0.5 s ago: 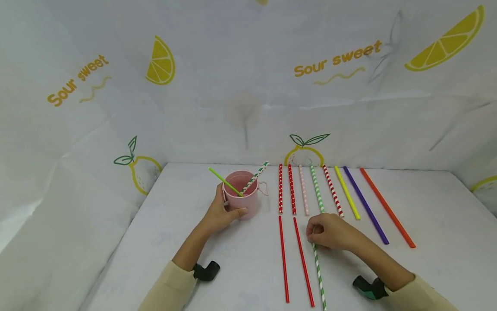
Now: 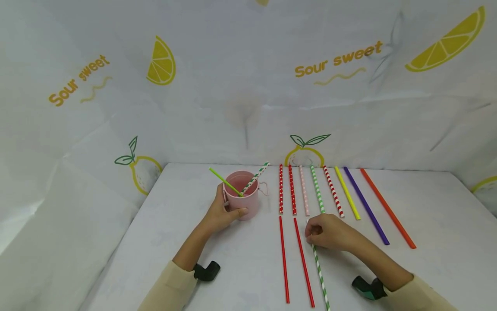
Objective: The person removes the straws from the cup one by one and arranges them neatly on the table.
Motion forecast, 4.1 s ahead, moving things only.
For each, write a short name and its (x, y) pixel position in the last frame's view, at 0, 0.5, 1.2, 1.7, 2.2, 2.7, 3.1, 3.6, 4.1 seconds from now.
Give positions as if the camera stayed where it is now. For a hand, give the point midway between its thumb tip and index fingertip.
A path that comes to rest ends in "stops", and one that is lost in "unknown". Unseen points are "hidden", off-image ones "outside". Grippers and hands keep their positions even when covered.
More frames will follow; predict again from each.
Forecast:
white straw with dark dots: (252, 181) (252, 181) (252, 181) (252, 181) (252, 183) (256, 180) (265, 175) (276, 168) (298, 167)
right hand: (313, 241) (309, 231) (280, 191) (264, 180) (261, 186) (266, 181) (275, 175) (289, 165) (309, 158)

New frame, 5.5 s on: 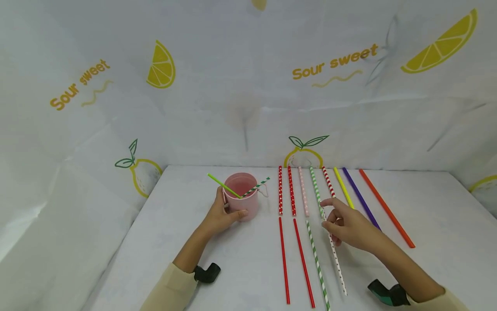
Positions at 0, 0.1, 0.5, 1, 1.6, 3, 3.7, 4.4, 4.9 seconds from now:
white straw with dark dots: (332, 245) (333, 249) (336, 264) (340, 269) (339, 265) stops
teal and white striped straw: (252, 190) (252, 190) (252, 190) (252, 190) (252, 190) (253, 189) (254, 188) (270, 176) (307, 173)
right hand: (327, 217) (327, 221) (330, 241) (332, 244) (334, 238) (265, 189) (263, 186) (286, 174) (319, 168)

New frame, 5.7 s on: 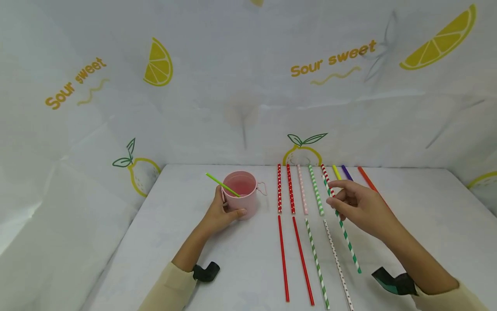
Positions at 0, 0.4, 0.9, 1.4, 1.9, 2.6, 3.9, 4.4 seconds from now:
teal and white striped straw: (342, 225) (351, 241) (356, 260) (360, 267) (359, 265) stops
right hand: (335, 196) (340, 210) (343, 227) (347, 236) (349, 236) (350, 231) (256, 187) (242, 190)

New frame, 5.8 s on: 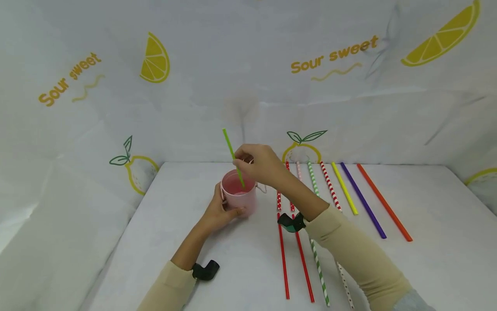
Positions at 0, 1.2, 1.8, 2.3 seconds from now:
lime green straw: (234, 158) (320, 158) (357, 204) (373, 247)
right hand: (240, 163) (325, 156) (358, 197) (368, 226)

